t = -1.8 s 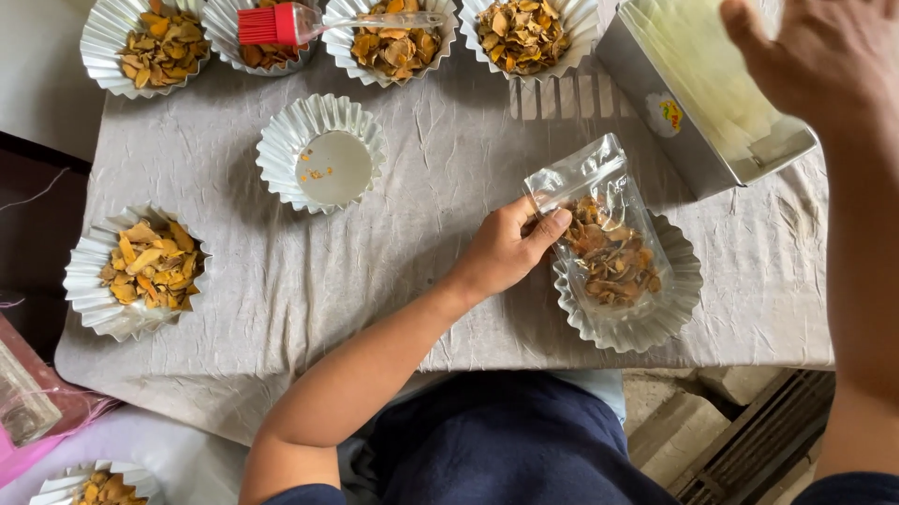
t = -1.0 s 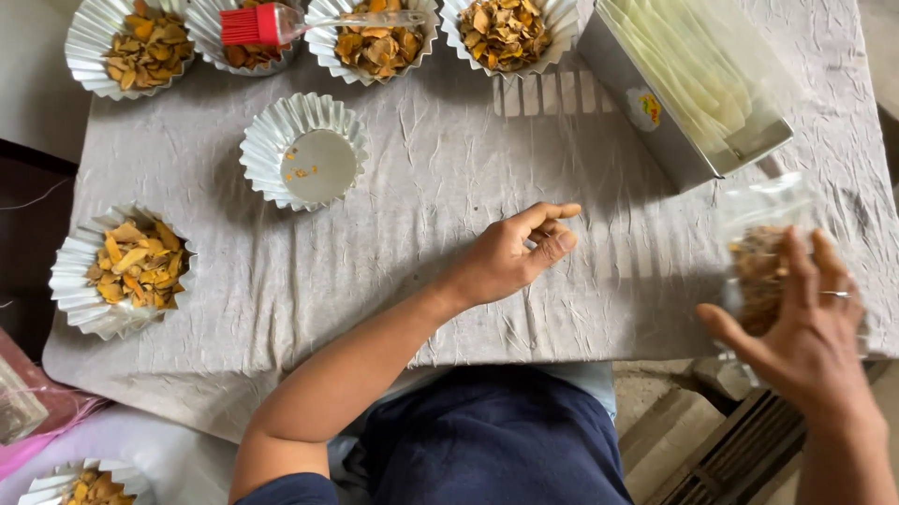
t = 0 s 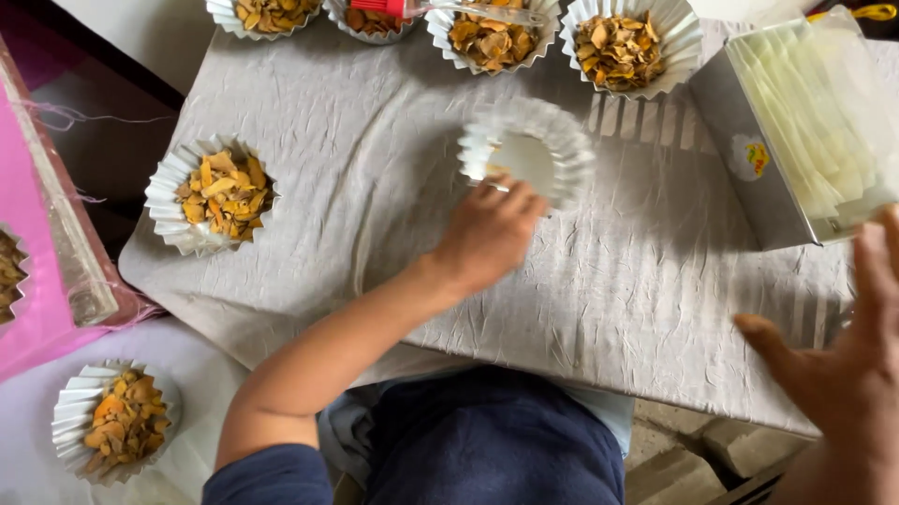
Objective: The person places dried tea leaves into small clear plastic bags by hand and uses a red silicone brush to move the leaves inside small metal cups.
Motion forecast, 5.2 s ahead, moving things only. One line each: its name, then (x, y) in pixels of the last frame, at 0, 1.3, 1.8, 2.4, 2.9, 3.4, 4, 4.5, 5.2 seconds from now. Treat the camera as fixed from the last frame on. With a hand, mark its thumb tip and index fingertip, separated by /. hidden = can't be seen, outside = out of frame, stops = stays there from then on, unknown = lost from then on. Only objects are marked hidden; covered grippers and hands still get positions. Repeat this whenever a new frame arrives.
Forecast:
nearly empty fluted metal cup: (525, 154) (585, 168) (627, 164) stops
fluted metal cup of orange dried leaves: (211, 195) (467, 131) (477, 119) (476, 130) stops
red silicone brush with clear handle: (438, 7) (438, 7) (438, 7) (451, 9) (407, 5) (358, 31) (392, 64) (360, 49) (326, 62)
long orange dried leaf piece: hidden hidden hidden hidden hidden hidden (523, 114) (618, 187) (618, 187)
left hand: (515, 209)/(541, 203) (480, 186)/(486, 176) (524, 194)/(502, 157) outside outside (391, 49)/(386, 40) (457, 85)/(447, 69) (431, 73)/(403, 46) (412, 65)/(388, 51)

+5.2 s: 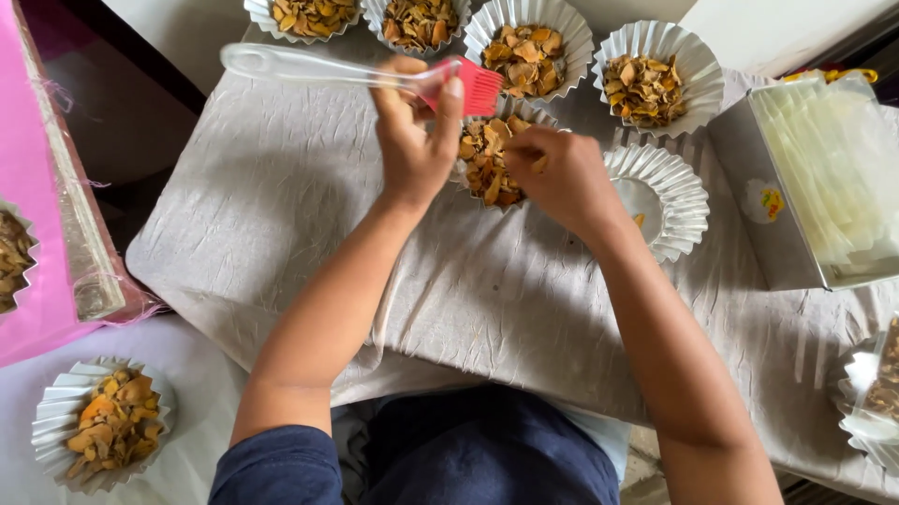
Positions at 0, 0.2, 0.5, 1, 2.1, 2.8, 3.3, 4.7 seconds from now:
red silicone brush with clear handle: (365, 74) (377, 70) (378, 66) (382, 85) (413, 75) (432, 92) (415, 79) (425, 87)
small orange dried leaf piece: hidden hidden hidden (527, 131) hidden (613, 232) hidden hidden
left hand: (456, 87)/(432, 71) (459, 90)/(437, 70) (460, 92)/(437, 72) (478, 112)/(454, 93) (480, 107)/(461, 85) (503, 126)/(490, 107) (486, 114)/(468, 94) (492, 122)/(467, 98)
right hand: (514, 157)/(502, 148) (500, 189)/(486, 174) (509, 177)/(484, 173) (522, 156)/(515, 145) (521, 173)/(526, 186) (566, 150)/(564, 154) (555, 177)/(550, 175) (545, 184)/(558, 178)

